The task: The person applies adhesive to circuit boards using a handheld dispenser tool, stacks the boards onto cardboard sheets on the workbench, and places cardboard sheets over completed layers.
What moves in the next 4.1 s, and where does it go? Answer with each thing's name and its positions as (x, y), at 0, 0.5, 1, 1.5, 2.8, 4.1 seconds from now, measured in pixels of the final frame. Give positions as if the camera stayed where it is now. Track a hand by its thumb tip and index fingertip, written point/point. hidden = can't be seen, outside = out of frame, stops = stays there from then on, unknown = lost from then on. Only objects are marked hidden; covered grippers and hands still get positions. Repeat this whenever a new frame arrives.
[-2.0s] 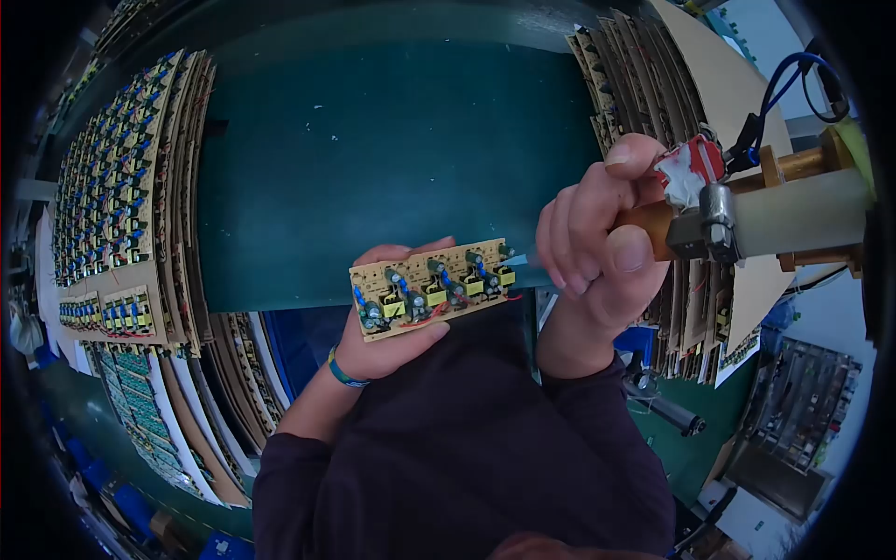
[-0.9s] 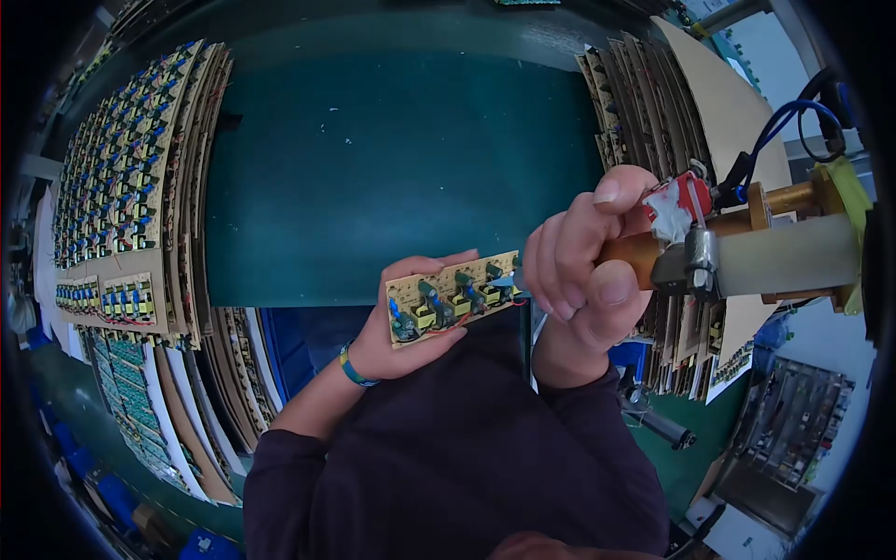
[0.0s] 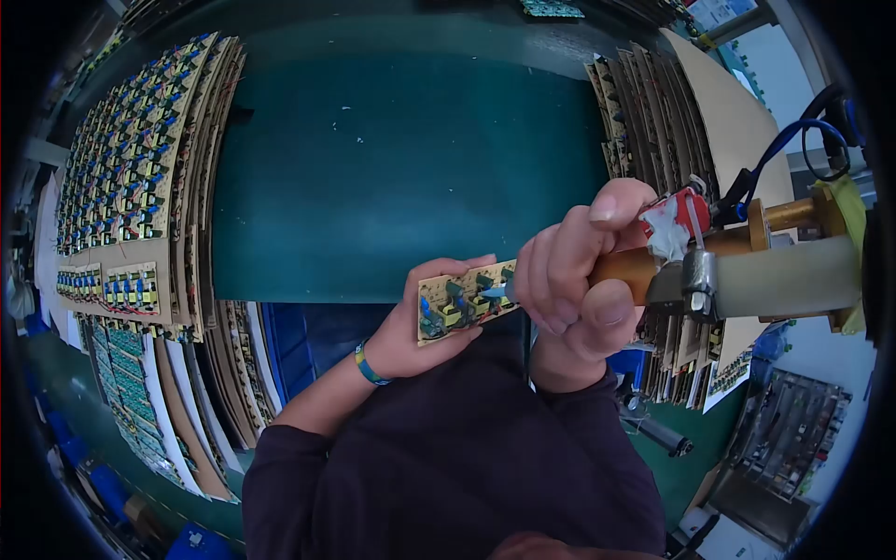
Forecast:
handheld adhesive dispenser: (686, 277) (693, 275) (684, 288) (687, 283) (711, 152) (679, 126)
circuit board with yellow transformers: (473, 298) (476, 298) (480, 300) (480, 300) (163, 313) (393, 171)
left hand: (475, 331)/(466, 266) (475, 333)/(467, 267) (478, 333)/(474, 269) (479, 332)/(474, 268) (136, 359)/(134, 300) unknown
right hand: (618, 307)/(594, 174) (627, 305)/(596, 156) (601, 320)/(575, 164) (591, 317)/(571, 163) (658, 167)/(648, 87) (649, 185)/(661, 119)

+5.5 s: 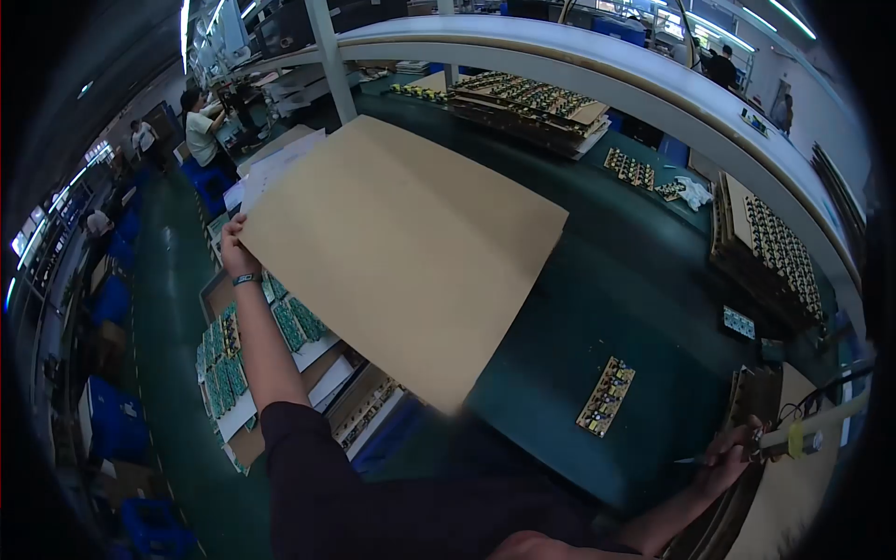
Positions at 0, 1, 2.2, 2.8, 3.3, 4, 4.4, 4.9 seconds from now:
handheld adhesive dispenser: (763, 447) (763, 441) (760, 452) (753, 462) (727, 465) (720, 425) (723, 425) (735, 418)
circuit board with yellow transformers: (605, 396) (605, 396) (538, 214) (531, 223) stops
brown cardboard sheet: (403, 252) (413, 234) stops
circuit board with yellow transformers: (771, 350) (771, 350) (771, 350) (771, 350) (795, 369) (789, 371) (750, 343) (737, 315)
left hand: (238, 237)/(236, 228) (546, 477)/(580, 424) (546, 230)/(538, 176) (735, 295)/(745, 277) (780, 373)/(789, 371) (775, 373)/(776, 371) (743, 346)/(749, 337) (732, 328)/(742, 300)
right hand: (741, 448)/(754, 414) (737, 445)/(752, 410) (738, 451)/(752, 419) (734, 459)/(753, 435) (714, 456)/(725, 443) (701, 454)/(727, 439) (707, 456)/(734, 441) (717, 460)/(742, 446)

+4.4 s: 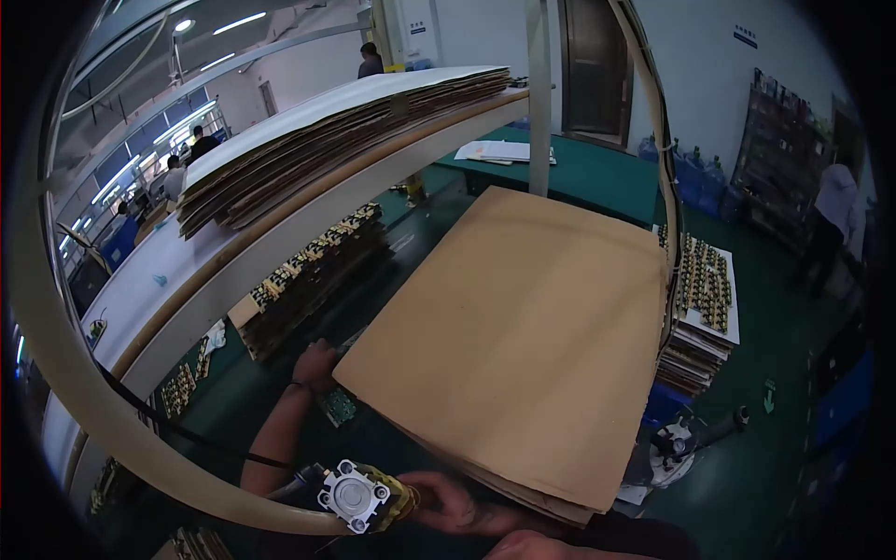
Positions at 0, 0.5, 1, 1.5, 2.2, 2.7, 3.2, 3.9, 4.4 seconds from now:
handheld adhesive dispenser: (371, 497) (351, 507) (346, 497) (355, 494) (370, 502) (377, 460) (370, 546) outside outside
circuit board with yellow transformers: (349, 343) (307, 366) hidden hidden hidden (349, 524) outside outside outside
circuit board with green underside: (337, 406) (337, 406) hidden hidden hidden (352, 509) (350, 530) stops
left hand: (343, 362)/(339, 346) (312, 386)/(289, 361) (321, 381)/(302, 353) (333, 381)/(322, 353) (332, 470)/(309, 434) (363, 549)/(317, 523) outside outside outside
right hand: (408, 514)/(401, 478) (411, 515)/(404, 479) (417, 522)/(408, 495) (414, 521)/(405, 493) (427, 527)/(422, 503) (405, 519)/(399, 494) outside/(337, 522) outside outside

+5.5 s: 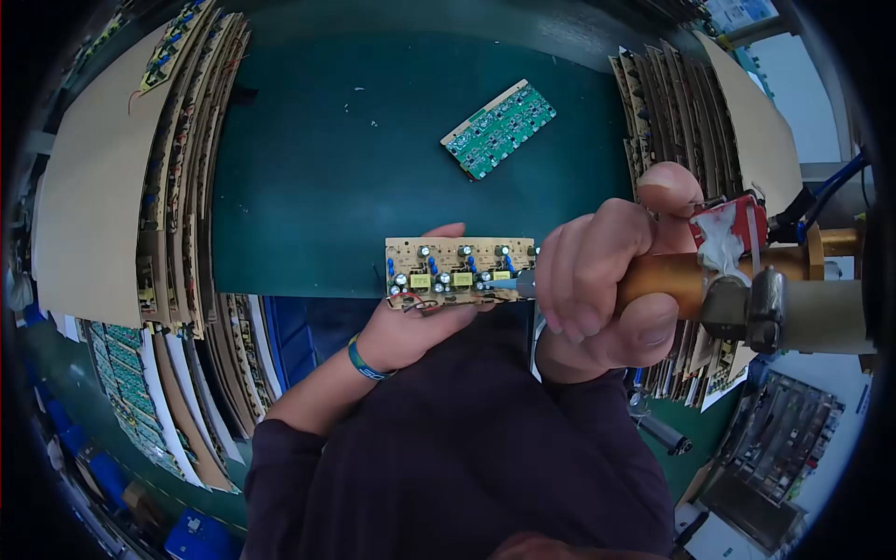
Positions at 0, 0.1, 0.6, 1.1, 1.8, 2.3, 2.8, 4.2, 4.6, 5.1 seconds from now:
handheld adhesive dispenser: (735, 297) (736, 298) (742, 299) (731, 320) (728, 338) (717, 338) (719, 339) (721, 324) (736, 294) (730, 310)
circuit board with yellow transformers: (461, 272) (461, 272) (470, 272) (476, 278) (484, 282) (487, 283) (482, 282) (477, 279) stops
left hand: (471, 309)/(458, 223) (471, 311)/(458, 225) (481, 310)/(467, 227) (491, 318)/(481, 234) (498, 319)/(494, 241) (500, 322)/(498, 245) (498, 321)/(495, 245) (493, 320)/(481, 239) (481, 315)/(469, 237) (481, 316)/(470, 234)
right hand: (683, 319)/(644, 139) (685, 319)/(645, 145) (683, 316)/(649, 152) (659, 337)/(630, 169) (647, 361)/(625, 192) (635, 364)/(616, 203) (634, 364)/(621, 211) (650, 365)/(636, 222) (681, 321)/(654, 149) (686, 326)/(660, 160)

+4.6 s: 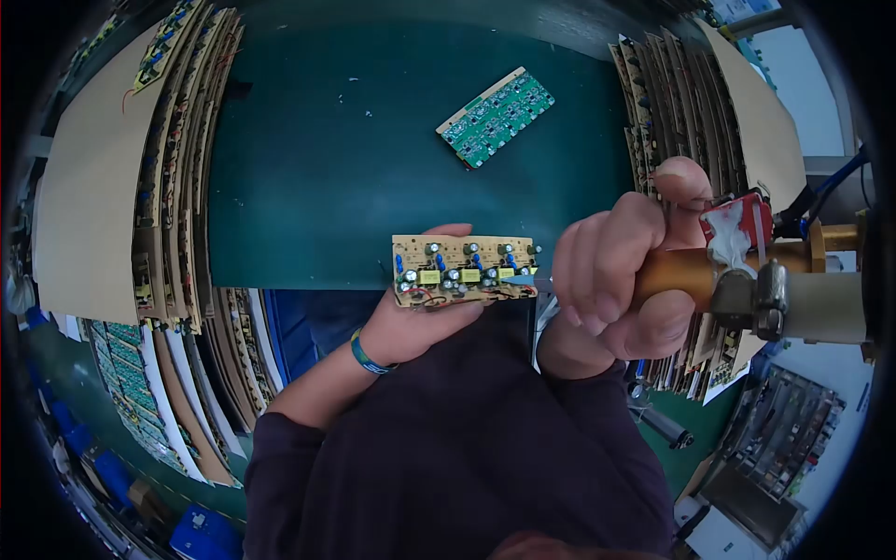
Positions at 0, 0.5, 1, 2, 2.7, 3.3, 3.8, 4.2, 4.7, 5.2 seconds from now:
handheld adhesive dispenser: (742, 287) (735, 304) (742, 303) (744, 288) (743, 258) (743, 258) (735, 283) (721, 281) (726, 278) (712, 301)
circuit board with yellow transformers: (463, 270) (467, 269) (468, 268) (451, 263) (454, 271) (454, 274) (467, 277) (467, 281) (466, 281) (477, 282)
left hand: (478, 307)/(465, 226) (478, 308)/(466, 224) (480, 308)/(466, 225) (462, 304)/(447, 221) (459, 310)/(450, 229) (457, 313)/(452, 234) (470, 314)/(469, 235) (471, 316)/(470, 237) (469, 315)/(468, 237) (478, 317)/(483, 241)
right hand: (683, 315)/(653, 132) (688, 321)/(660, 144) (686, 343)/(658, 140) (701, 321)/(681, 192) (707, 284)/(675, 145) (708, 285)/(680, 151) (694, 316)/(665, 156) (676, 315)/(650, 184) (685, 309)/(656, 151) (662, 336)/(633, 159)

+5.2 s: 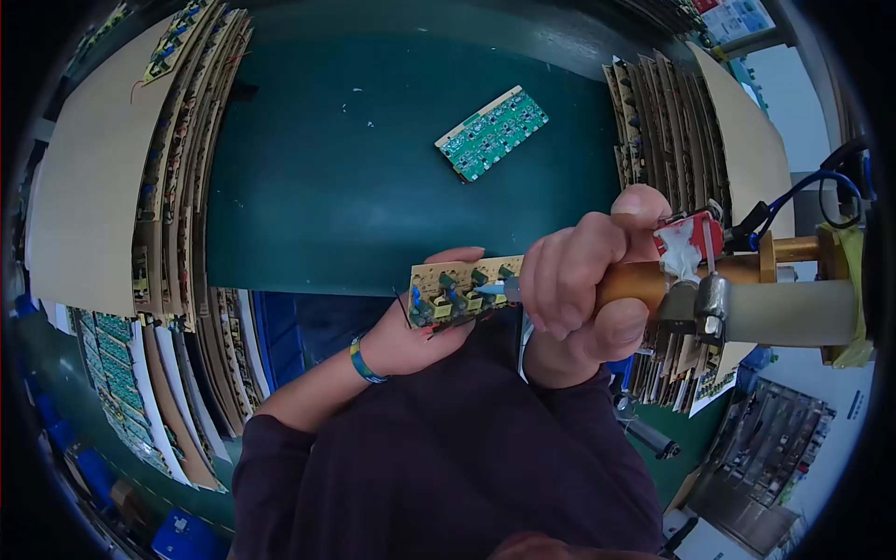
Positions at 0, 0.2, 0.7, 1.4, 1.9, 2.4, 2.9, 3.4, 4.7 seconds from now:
handheld adhesive dispenser: (690, 297) (692, 295) (693, 299) (692, 323) (691, 325) (705, 301) (744, 215) (737, 195) (723, 184)
circuit board with yellow transformers: (470, 290) (473, 292) (473, 292) (474, 297) (475, 298) (471, 294) (416, 266) (103, 222) (144, 53)
left hand: (471, 323)/(477, 250) (473, 324)/(479, 251) (472, 325)/(477, 252) (477, 329)/(487, 260) (477, 333)/(488, 266) (473, 330)/(482, 256) (411, 306)/(408, 221) (84, 288)/(98, 196) (140, 34)/(137, 39)
right hand: (646, 327)/(621, 174) (644, 327)/(621, 189) (643, 327)/(625, 195) (629, 369)/(614, 179) (630, 376)/(610, 240) (653, 345)/(628, 151) (730, 227)/(705, 115) (706, 208)/(692, 126) (686, 192)/(677, 124)

